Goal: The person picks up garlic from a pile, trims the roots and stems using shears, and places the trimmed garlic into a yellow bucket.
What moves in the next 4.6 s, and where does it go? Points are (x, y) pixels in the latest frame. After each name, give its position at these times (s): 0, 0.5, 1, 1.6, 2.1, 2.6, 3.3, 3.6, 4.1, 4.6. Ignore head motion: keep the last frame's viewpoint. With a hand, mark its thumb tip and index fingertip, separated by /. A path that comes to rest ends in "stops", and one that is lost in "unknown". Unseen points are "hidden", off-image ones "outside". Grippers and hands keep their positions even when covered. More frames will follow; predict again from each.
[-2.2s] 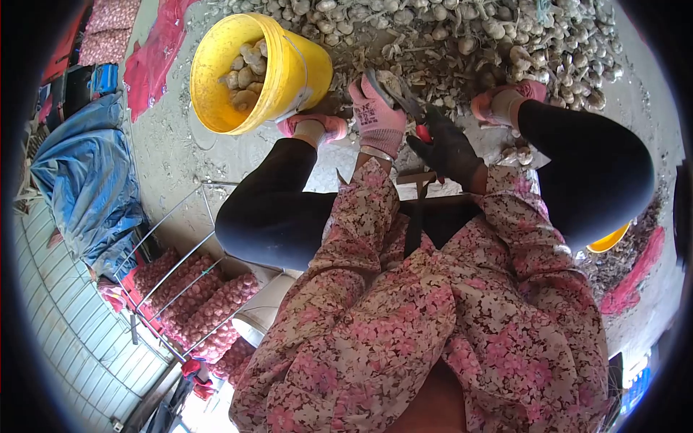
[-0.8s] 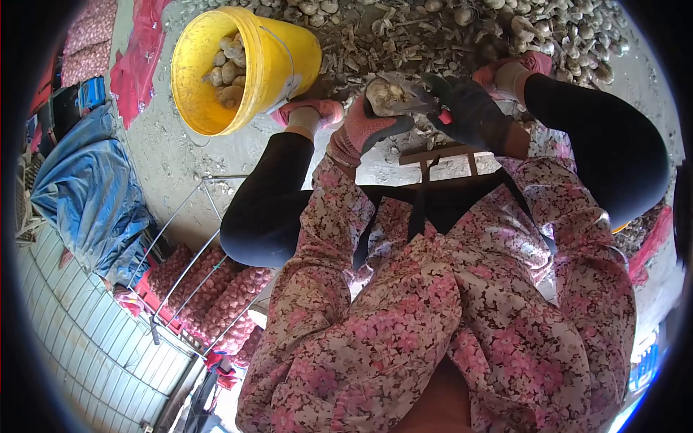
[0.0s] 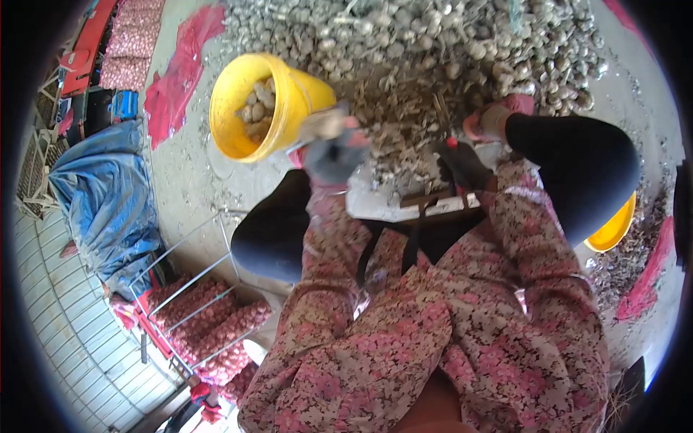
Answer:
red-handled shears: (449, 134) (446, 61) (441, 63) (425, 141) (420, 142) (445, 136) (448, 109) (451, 93) (438, 121) (422, 133)
garlic bulb: hidden hidden hidden (381, 117) (391, 126) (354, 115) hidden hidden hidden hidden
garlic bulb: hidden hidden hidden hidden hidden hidden (378, 10) (400, 32) (406, 91) (388, 115)
left hand: (315, 142)/(341, 120) (390, 115)/(400, 115) (392, 108)/(395, 101) (395, 126)/(377, 106) (404, 136)/(380, 120) (362, 127)/(344, 106) (391, 15)/(363, 10) (415, 40)/(393, 29) (407, 96)/(404, 87) (401, 128)/(379, 106)
right hand: (435, 143)/(437, 151) (431, 67)/(439, 81) (428, 76)/(430, 87) (432, 160)/(440, 133) (426, 159)/(432, 141) (436, 144)/(440, 154) (436, 120)/(440, 123) (443, 110)/(457, 101) (428, 138)/(433, 133) (429, 151)/(442, 115)

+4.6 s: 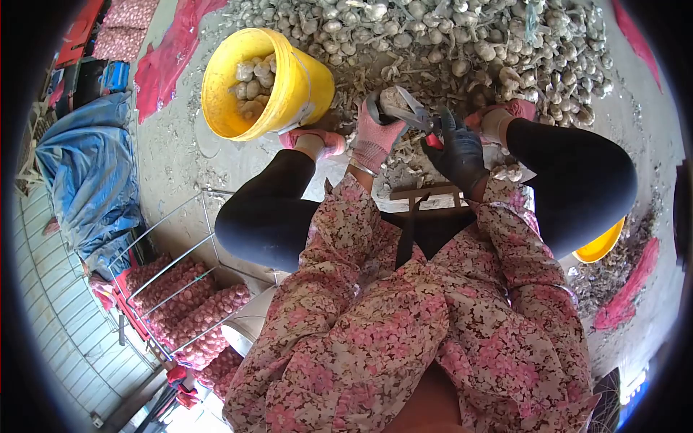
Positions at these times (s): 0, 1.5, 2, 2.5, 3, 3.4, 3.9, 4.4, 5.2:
red-handled shears: (424, 124) (456, 109) (451, 94) (440, 106) (438, 129) (453, 130) (435, 137) (463, 131) (485, 98)
garlic bulb: hidden hidden (376, 11) (412, 77) (418, 103) (434, 127) (401, 106) hidden hidden
left hand: (405, 118)/(384, 94) (361, 44)/(358, 36) (383, 19)/(369, 2) (416, 95)/(403, 62) (435, 122)/(415, 93) (433, 139)/(425, 114) (396, 112)/(404, 100) (353, 55)/(361, 48) (481, 80)/(469, 43)
right hand: (429, 143)/(446, 109) (441, 106)/(439, 117) (436, 103)/(442, 106) (438, 124)/(458, 97) (439, 142)/(448, 126) (451, 133)/(454, 130) (422, 154)/(426, 154) (448, 125)/(443, 132) (476, 102)/(483, 104)

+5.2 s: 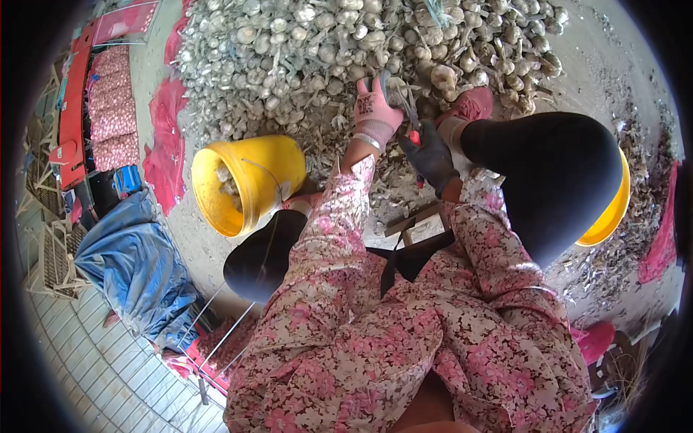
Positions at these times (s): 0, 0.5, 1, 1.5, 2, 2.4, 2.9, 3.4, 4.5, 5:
red-handled shears: (414, 126) (385, 169) (376, 184) (381, 173) (392, 174) (397, 173) (406, 166) (444, 91) (371, 179) (381, 196)
garlic bulb: (394, 91) (327, 153) (347, 159) (349, 166) (356, 172) (368, 190) (237, 210) hidden hidden hidden
garlic bulb: hidden hidden hidden hidden hidden hidden hidden hidden (326, 167) (352, 181)
left hand: (404, 107)/(376, 74) (320, 160)/(337, 144) (349, 177)/(342, 159) (347, 174)/(343, 158) (354, 176)/(354, 163) (360, 202)/(363, 172) (239, 218)/(241, 190) (318, 172)/(328, 168) (341, 175)/(320, 161) (366, 197)/(330, 173)
right hand: (404, 136)/(416, 130) (379, 186)/(387, 168) (370, 201)/(375, 180) (391, 186)/(392, 175) (401, 184)/(402, 174) (395, 179)/(397, 169) (392, 175)/(404, 172) (409, 105)/(421, 101) (372, 196)/(376, 171) (381, 208)/(384, 185)

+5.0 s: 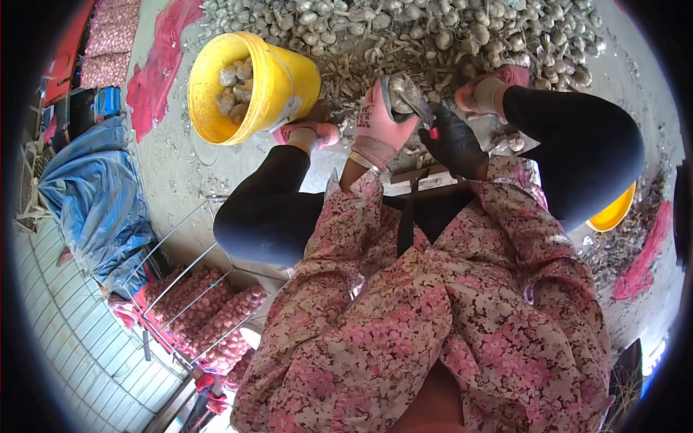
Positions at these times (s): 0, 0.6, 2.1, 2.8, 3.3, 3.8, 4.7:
red-handled shears: (427, 120) (449, 86) (424, 86) (408, 96) (435, 91) (441, 75) (412, 106)
garlic bulb: (403, 93) (265, 79) hidden hidden hidden hidden hidden
garlic bulb: hidden hidden (389, 64) (356, 70) (345, 85) (368, 93) (363, 89)
left hand: (413, 114)/(380, 78) (283, 88)/(286, 72) (385, 68)/(393, 64) (350, 74)/(355, 68) (336, 86)/(348, 76) (393, 102)/(386, 88) (382, 96)/(351, 78)
right hand: (425, 132)/(432, 110) (436, 93)/(434, 103) (409, 103)/(416, 110) (397, 116)/(402, 119) (414, 106)/(406, 108) (412, 92)/(407, 86) (413, 133)/(425, 99)

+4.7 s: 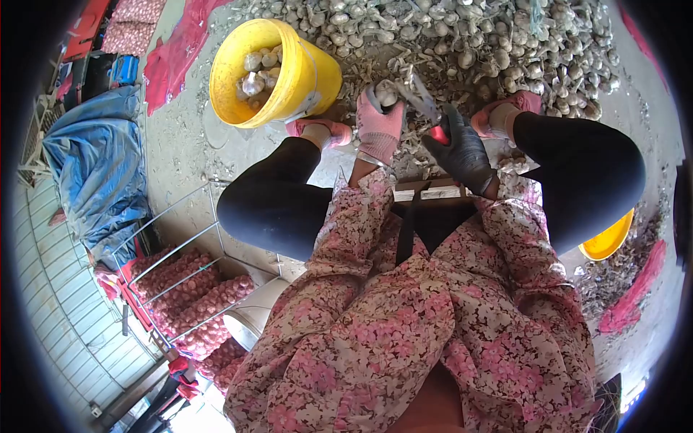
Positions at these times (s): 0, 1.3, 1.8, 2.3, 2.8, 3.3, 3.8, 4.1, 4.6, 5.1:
red-handled shears: (431, 116) (476, 118) (497, 109) (464, 96) (453, 111) (435, 107) (439, 126) (452, 127) (482, 85) (507, 89)
garlic bulb: hidden hidden (466, 56) (434, 53) (412, 83) (399, 85) (411, 104) (417, 91) hidden hidden
left hand: (403, 102)/(377, 81) (318, 63)/(326, 59) (470, 61)/(454, 56) (420, 49)/(439, 49) (403, 80)/(415, 75) (415, 98)/(392, 73) (424, 119)/(408, 94) (422, 105)/(414, 82) (425, 28)/(420, 28) (483, 15)/(451, 17)
right hand: (428, 141)/(444, 111) (456, 114)/(451, 124) (482, 104)/(476, 107) (454, 103)/(450, 106) (439, 122)/(437, 128) (439, 124)/(455, 90) (444, 142)/(448, 131) (448, 133)/(454, 135) (468, 91)/(462, 95) (490, 85)/(489, 86)

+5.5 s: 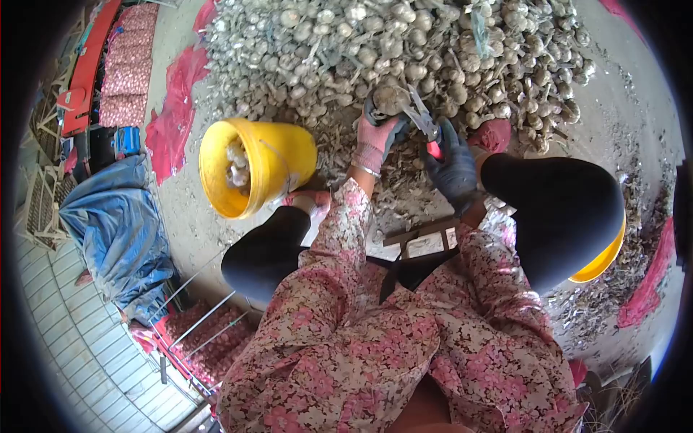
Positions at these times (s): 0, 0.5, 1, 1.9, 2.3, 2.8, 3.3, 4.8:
red-handled shears: (429, 132) (394, 185) (411, 184) (429, 164) (416, 150) (416, 144) (395, 179) (384, 212)
garlic bulb: (390, 100) (363, 171) (352, 170) hidden hidden hidden hidden hidden
garlic bulb: hidden hidden hidden hidden (366, 58) (377, 112) (351, 153) (344, 190)
left hand: (401, 115)/(385, 93) (380, 186)/(356, 161) (361, 182)/(352, 160) (266, 172)/(270, 148) (385, 76)/(369, 59) (381, 124)/(371, 106) (361, 167)/(342, 151) (346, 201)/(347, 191)
right hand: (428, 147)/(443, 120) (401, 203)/(404, 175) (403, 194)/(411, 190) (417, 159)/(399, 169) (396, 162)/(400, 166) (402, 161)/(411, 149) (394, 198)/(406, 172) (375, 233)/(383, 221)

